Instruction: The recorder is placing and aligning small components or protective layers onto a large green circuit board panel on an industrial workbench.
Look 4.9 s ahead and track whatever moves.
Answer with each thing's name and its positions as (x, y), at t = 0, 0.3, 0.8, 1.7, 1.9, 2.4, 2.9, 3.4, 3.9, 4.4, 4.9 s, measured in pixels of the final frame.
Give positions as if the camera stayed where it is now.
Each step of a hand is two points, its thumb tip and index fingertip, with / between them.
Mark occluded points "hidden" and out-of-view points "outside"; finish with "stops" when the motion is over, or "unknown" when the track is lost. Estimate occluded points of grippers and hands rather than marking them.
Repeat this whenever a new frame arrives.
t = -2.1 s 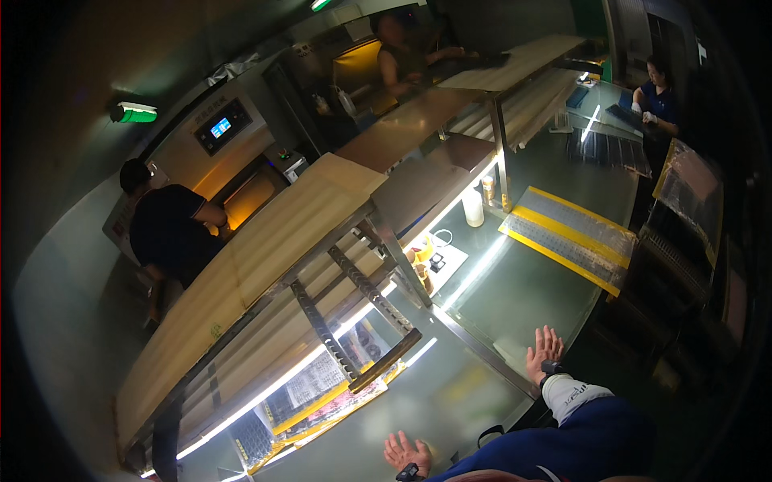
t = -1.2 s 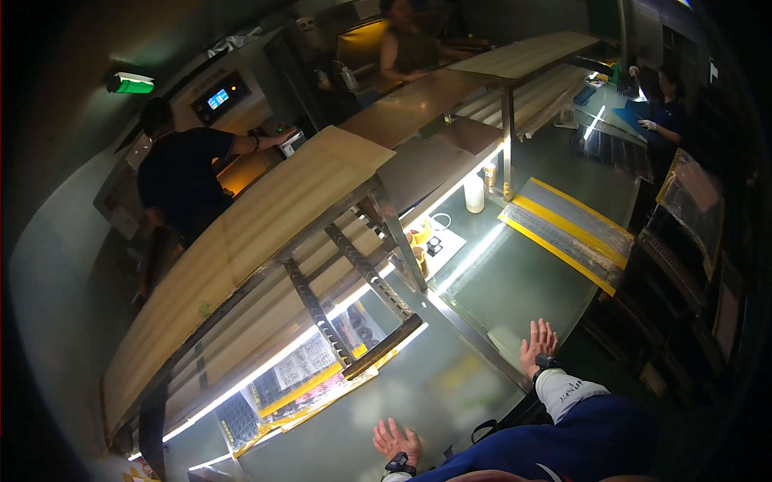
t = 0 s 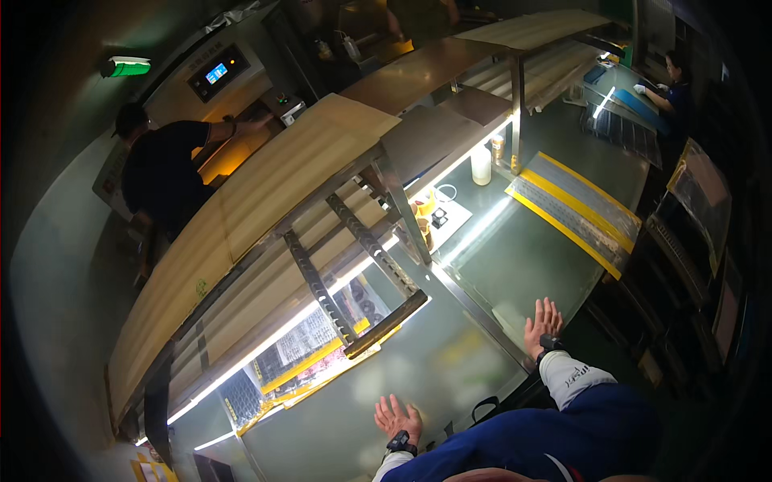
left hand: (412, 407)/(392, 396) (413, 404)/(393, 393) (413, 408)/(393, 395) (382, 394)/(362, 382) (384, 393)/(365, 381) (384, 393)/(366, 382) (385, 394)/(367, 382) (392, 394)/(373, 383) (388, 395)/(369, 385) (393, 398)/(374, 388) (397, 398)/(377, 389)
right hand: (530, 322)/(541, 300) (531, 318)/(541, 297) (532, 325)/(543, 304) (515, 312)/(528, 295) (517, 311)/(529, 293) (515, 311)/(530, 294) (515, 310)/(529, 292) (516, 311)/(531, 294) stops

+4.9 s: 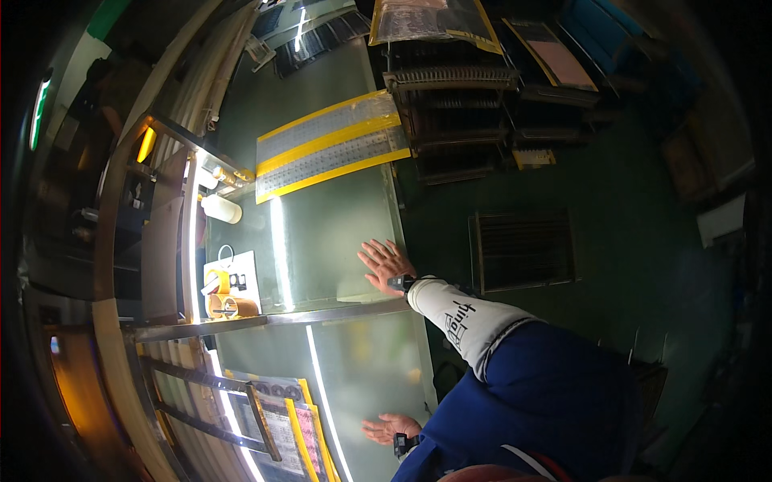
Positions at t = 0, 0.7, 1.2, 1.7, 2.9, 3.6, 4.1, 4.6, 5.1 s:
left hand: (380, 415)/(363, 424) (385, 415)/(367, 423) (388, 416)/(369, 424) (393, 408)/(372, 418) (390, 409)/(370, 418) (368, 420)/(353, 425) (393, 323)/(366, 322) (388, 318)/(358, 321) (391, 310)/(362, 312)
right hand: (368, 276)/(361, 252) (374, 275)/(365, 252) (372, 276)/(362, 253) (379, 269)/(367, 247) (379, 271)/(368, 249) (403, 307)/(394, 286) (539, 276)/(542, 276) (514, 348)/(519, 346) (515, 298)/(512, 292)

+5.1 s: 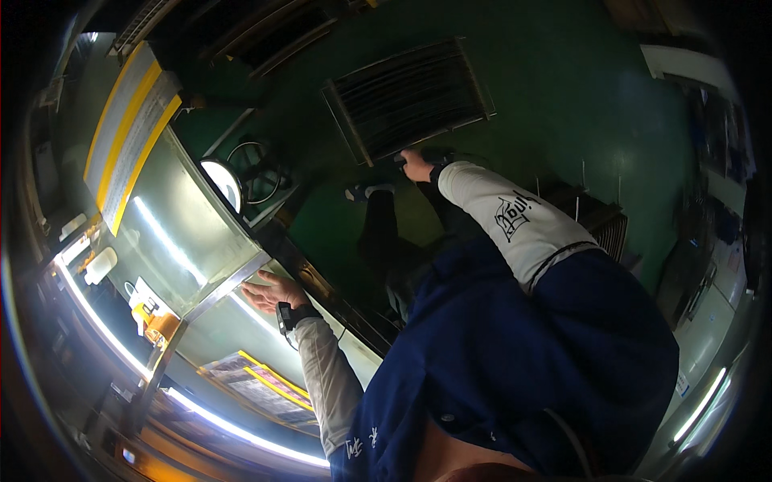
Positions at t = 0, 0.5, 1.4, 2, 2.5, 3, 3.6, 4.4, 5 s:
left hand: (258, 284)/(241, 297) (265, 300)/(248, 314) (266, 296)/(247, 309) (265, 291)/(246, 305) (267, 289)/(249, 304) (266, 288)/(247, 303) (269, 291)/(251, 307) (269, 302)/(251, 317) (271, 283)/(253, 299)
right hand: (400, 172)/(393, 166) (371, 172)/(380, 168) (365, 153)/(365, 153) (370, 155)/(364, 138) (363, 146)/(358, 129) (361, 137)/(354, 119) (355, 127)/(354, 112) (390, 203)/(392, 199) (401, 212)/(396, 207)

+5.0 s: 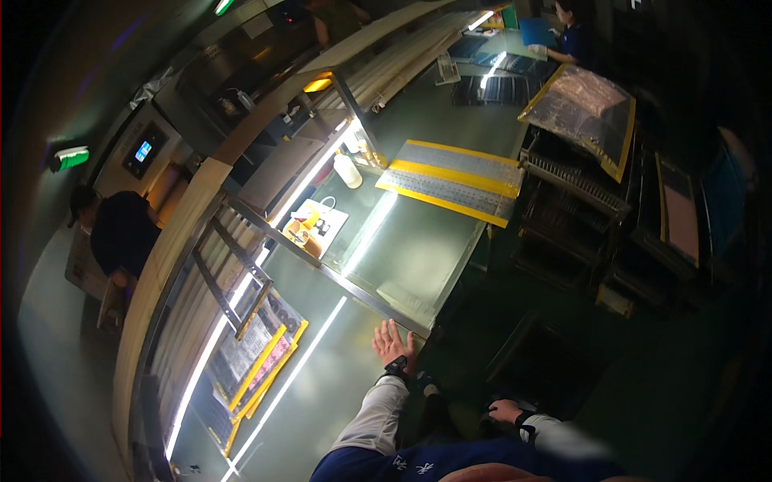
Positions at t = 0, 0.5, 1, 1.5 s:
left hand: (412, 335)/(390, 321) (410, 353)/(390, 337) (392, 392)/(369, 376) (380, 392)/(359, 375)
right hand: (487, 416)/(488, 412) (511, 417)/(511, 413) (525, 402)/(526, 396) (524, 425)/(526, 423)

